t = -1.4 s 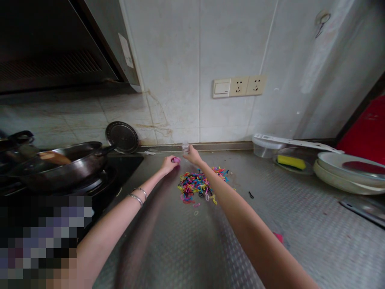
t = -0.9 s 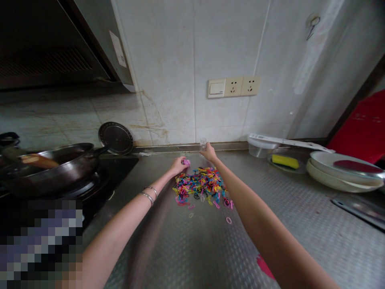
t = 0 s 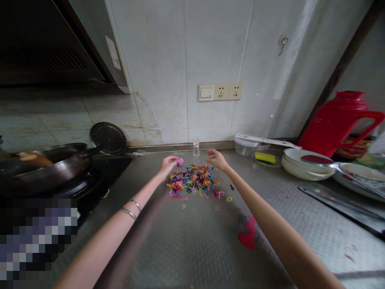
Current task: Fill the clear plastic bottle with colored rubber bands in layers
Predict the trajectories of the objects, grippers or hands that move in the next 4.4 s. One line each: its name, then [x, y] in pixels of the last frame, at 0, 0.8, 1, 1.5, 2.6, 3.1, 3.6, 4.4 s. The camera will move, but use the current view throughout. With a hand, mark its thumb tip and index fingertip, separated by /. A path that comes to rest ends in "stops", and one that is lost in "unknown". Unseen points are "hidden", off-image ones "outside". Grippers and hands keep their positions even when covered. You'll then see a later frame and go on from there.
pink rubber band: [217, 208] [217, 208] [216, 208] [215, 206] [213, 204] [193, 206] [192, 209] [191, 209]
left hand: [178, 162]/[179, 159] [181, 202]/[182, 203] [183, 209]/[182, 206] [181, 207]/[183, 208] [176, 202]/[177, 200] [178, 194]/[179, 192] [180, 201]/[183, 200] [184, 197]/[186, 198]
right hand: [208, 161]/[207, 153] [219, 212]/[217, 210] [220, 212]/[216, 208] [221, 208]/[217, 209] [218, 203]/[213, 205] [198, 205]/[192, 208] [195, 208]/[190, 210] [204, 197]/[198, 199]

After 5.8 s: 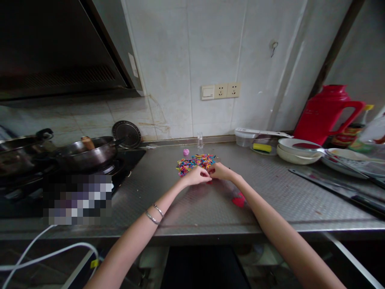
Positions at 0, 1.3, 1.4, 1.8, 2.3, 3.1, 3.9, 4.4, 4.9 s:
yellow rubber band: [227, 177] [227, 177] [227, 177] [227, 177] hidden hidden [220, 182] stops
left hand: [210, 179]/[209, 180] [195, 163]/[195, 168] [195, 163]/[195, 168] [194, 166]/[193, 170] [193, 179]/[191, 179] [199, 175]/[197, 177] [193, 161]/[192, 163] [183, 163]/[182, 165] [182, 165]/[181, 167]
right hand: [209, 176]/[208, 177] [213, 172]/[207, 172] [212, 172]/[206, 171] [199, 178]/[194, 177] [209, 167]/[205, 168] [205, 175]/[204, 175] [224, 177]/[221, 177] [231, 178]/[224, 176] [225, 175]/[218, 173]

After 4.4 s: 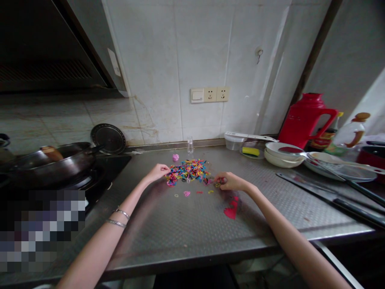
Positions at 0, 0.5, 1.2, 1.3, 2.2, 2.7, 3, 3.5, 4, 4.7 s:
pink rubber band: hidden hidden [211, 181] [211, 181] [209, 180] [187, 194] [185, 198] stops
left hand: [172, 172]/[171, 174] [171, 174]/[170, 176] [171, 187]/[171, 187] [170, 186]/[171, 187] [169, 186]/[170, 186] [171, 184]/[172, 184] [175, 183]/[175, 183] [198, 189]/[199, 189] [196, 186]/[195, 186] [189, 175]/[187, 178]
right hand: [223, 187]/[215, 184] [216, 185]/[209, 183] [209, 173]/[205, 173] [209, 173]/[205, 174] [215, 179]/[208, 181] [192, 192]/[185, 189] [204, 176]/[199, 175] [214, 177]/[210, 177] [211, 183]/[207, 180] [210, 181]/[212, 181]

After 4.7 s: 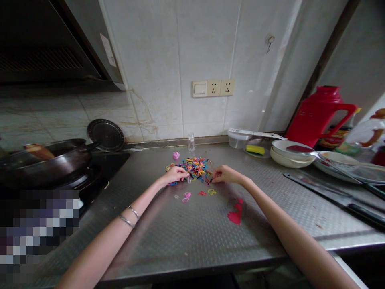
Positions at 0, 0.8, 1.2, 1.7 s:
left hand: [190, 175]/[188, 178] [190, 175]/[188, 178] [188, 171]/[187, 176] [197, 176]/[197, 174]
right hand: [213, 182]/[215, 181] [215, 179]/[214, 179] [215, 177]/[214, 177] [207, 177]/[208, 177]

